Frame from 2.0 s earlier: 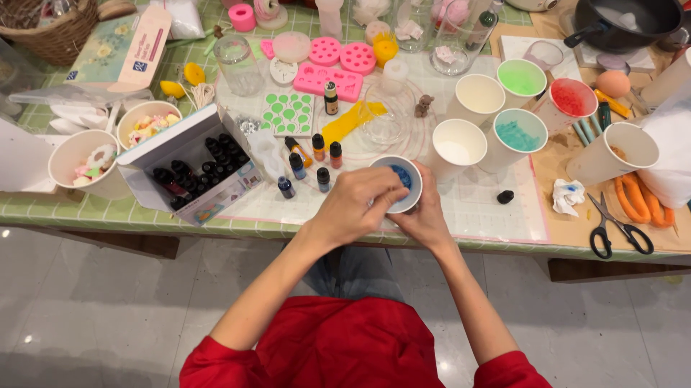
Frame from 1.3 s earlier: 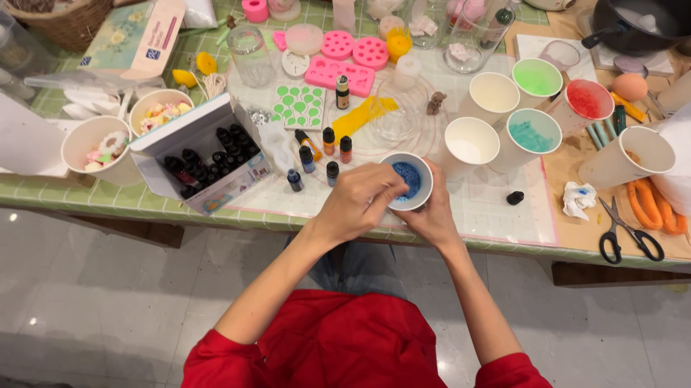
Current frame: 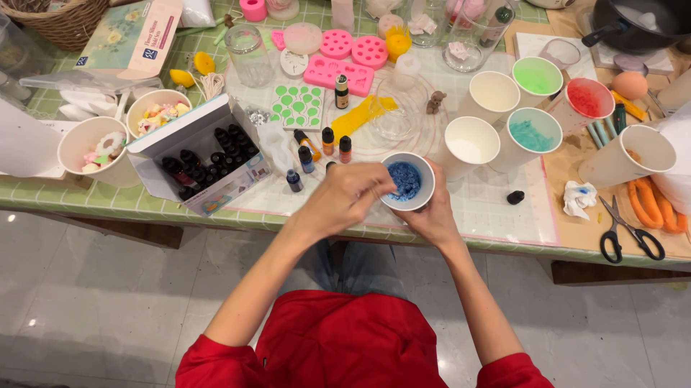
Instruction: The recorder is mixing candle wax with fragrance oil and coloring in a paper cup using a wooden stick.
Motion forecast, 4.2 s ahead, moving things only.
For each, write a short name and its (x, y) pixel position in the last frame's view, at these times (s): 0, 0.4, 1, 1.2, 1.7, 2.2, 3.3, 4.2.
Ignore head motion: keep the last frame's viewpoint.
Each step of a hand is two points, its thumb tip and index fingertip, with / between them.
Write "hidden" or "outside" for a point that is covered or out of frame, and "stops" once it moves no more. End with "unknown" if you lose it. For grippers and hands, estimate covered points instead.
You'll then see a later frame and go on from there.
paper mixing cup with blue wax: (408, 182) (409, 183) (407, 183) (408, 180) (414, 174) (420, 181) (418, 180) (415, 167)
wooden stirring stick: (397, 191) hidden hidden hidden hidden hidden hidden (399, 161)
left hand: (390, 187)/(387, 185) (399, 182)/(399, 174) (386, 184)/(385, 177) (391, 209)/(389, 205) (410, 192)/(408, 191) (413, 176)/(409, 174) (404, 194)/(405, 190) (411, 141)/(403, 145)

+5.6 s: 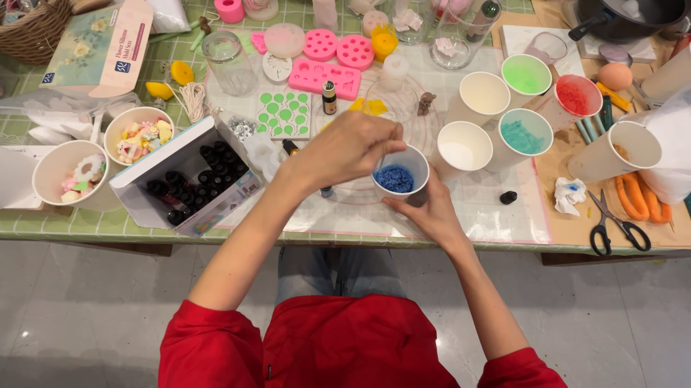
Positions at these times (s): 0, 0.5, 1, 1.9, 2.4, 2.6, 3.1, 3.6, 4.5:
wooden stirring stick: (384, 162) (404, 156) (407, 154) (398, 172) (396, 168) hidden hidden hidden hidden
white paper cup: (462, 151) (462, 151) (462, 151) (462, 147) (450, 142) (447, 141) (440, 140) stops
left hand: (402, 149)/(391, 147) (411, 166)/(408, 163) (414, 166)/(409, 165) (403, 154)/(396, 154) (401, 152)/(396, 151) (402, 153)/(395, 153) (402, 157)/(395, 157) (396, 160)/(388, 159) (393, 158)/(386, 157)
right hand: (386, 202)/(405, 162) (388, 201)/(407, 165) (390, 203)/(408, 164) (434, 165)/(472, 138) (449, 160)/(463, 110) (454, 156)/(455, 109) (456, 155)/(442, 114) (458, 156)/(439, 116) (460, 155)/(435, 121)

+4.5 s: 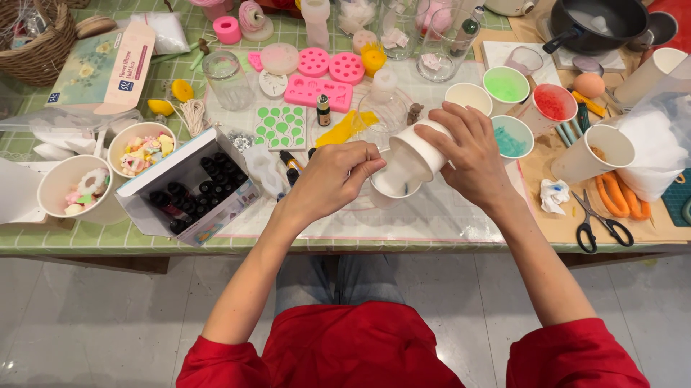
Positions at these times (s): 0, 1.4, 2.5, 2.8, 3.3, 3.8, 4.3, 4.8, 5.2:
wooden stirring stick: hidden hidden (398, 178) (393, 175) (406, 167) (410, 150) (387, 124) (386, 102) (386, 102)
white paper cup: (421, 149) (416, 152) (454, 164) stops
dark green fragrance oil bottle: (323, 113) (323, 113) (323, 113) (323, 113) (323, 113) (323, 113) (323, 113) (323, 113) (319, 93)
silver bottle cap: (323, 99) (323, 99) (323, 99) (323, 99) (323, 99) (323, 99) (323, 99) (323, 99) (320, 83)
left hand: (382, 164)/(375, 164) (381, 163)/(376, 165) (396, 163)/(391, 166) (401, 159)/(390, 162) (410, 156)/(401, 157) (415, 165)/(402, 168) (397, 135)/(386, 143) (322, 120)/(306, 94) (326, 105)/(310, 97)
right hand: (445, 162)/(419, 130) (440, 153)/(407, 139) (426, 183)/(469, 154) (427, 181)/(470, 155) (387, 216)/(427, 173) (374, 203)/(400, 164) (371, 204)/(395, 171) (368, 199)/(409, 166) (415, 209)/(437, 187)

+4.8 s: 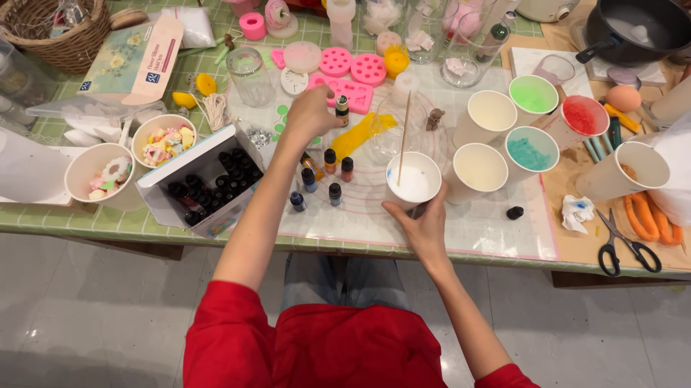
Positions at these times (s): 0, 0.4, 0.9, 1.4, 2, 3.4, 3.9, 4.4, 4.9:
dark green fragrance oil bottle: (341, 113) (342, 96) (417, 137) (415, 152) (402, 160) (418, 140) (417, 133) (405, 139) (424, 143)
silver bottle cap: (342, 100) (343, 86) (434, 134) (435, 141) (436, 151) (464, 156) stops
left hand: (343, 122)/(330, 95) (348, 107)/(333, 98) (419, 154)/(417, 123) (417, 160)/(412, 135) (416, 177)/(391, 153) (440, 159)/(420, 132) (440, 151)/(417, 126) (427, 157)/(407, 129) (448, 162)/(429, 134)
right hand: (385, 204)/(429, 172) (432, 217)/(457, 196) (431, 118)/(443, 136) (422, 117)/(428, 146) (424, 166)/(421, 136) (462, 168)/(461, 146) stops

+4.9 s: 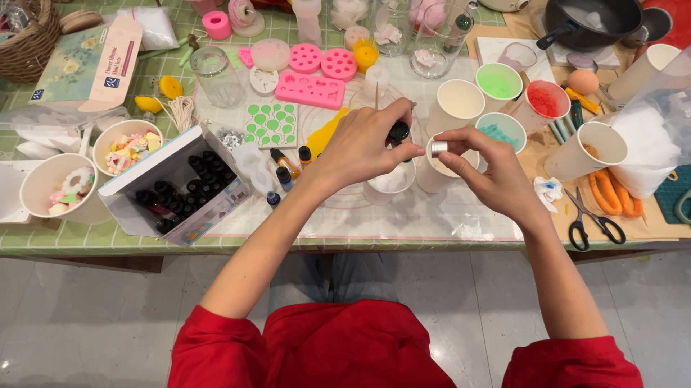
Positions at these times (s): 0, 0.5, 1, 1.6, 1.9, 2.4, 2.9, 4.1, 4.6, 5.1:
dark green fragrance oil bottle: (397, 134) (389, 127) (391, 143) (383, 138) (380, 138) (380, 142) (376, 151) (368, 141) (366, 138) (373, 141)
silver bottle cap: (438, 149) (439, 149) (436, 150) (432, 152) (431, 153) (432, 147) (408, 145) (389, 125) (383, 118) (383, 124)
left hand: (423, 152)/(403, 126) (414, 143)/(396, 118) (411, 158)/(395, 127) (406, 152)/(385, 131) (404, 152)/(383, 133) (393, 153)/(375, 133) (383, 160)/(369, 142) (383, 154)/(366, 112) (380, 152)/(364, 117) (368, 136)/(386, 125)
right hand: (441, 160)/(437, 139) (440, 160)/(436, 140) (439, 162)/(435, 142) (433, 163)/(430, 142) (432, 164)/(428, 143) (432, 162)/(431, 138) (413, 159)/(411, 133) (397, 122)/(400, 113) (397, 130)/(384, 95) (380, 124)/(384, 113)

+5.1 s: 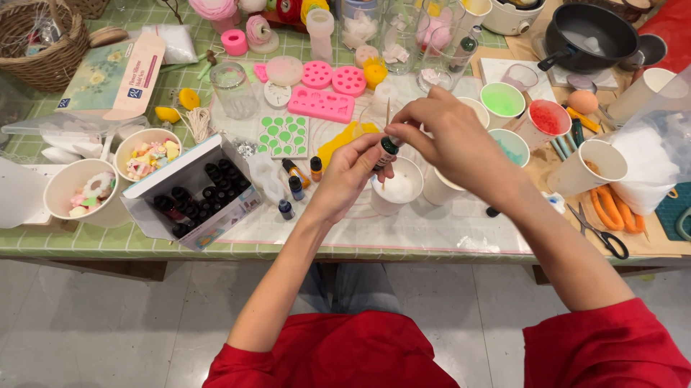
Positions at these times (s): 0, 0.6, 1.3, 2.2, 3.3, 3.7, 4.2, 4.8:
dark green fragrance oil bottle: (384, 154) (379, 144) (343, 148) (345, 158) hidden hidden hidden hidden
silver bottle cap: (395, 138) (394, 122) (344, 138) (347, 146) hidden hidden hidden hidden
small blue dye bottle: (285, 209) (285, 209) (285, 209) (285, 209) (362, 161) (400, 144) (402, 149) (399, 151)
left hand: (380, 150)/(396, 140) (391, 158)/(387, 130) (338, 164)/(345, 150) (288, 213)/(268, 191) (365, 172)/(366, 149) (418, 160)/(399, 151) (420, 164)/(391, 156) (417, 163)/(388, 158)
right hand: (392, 139)/(396, 129) (388, 130)/(397, 119) (417, 223)/(404, 221) (375, 236)/(373, 236) (407, 223)/(414, 219) (377, 217)/(411, 169) (378, 215)/(400, 174) (377, 214)/(397, 178)

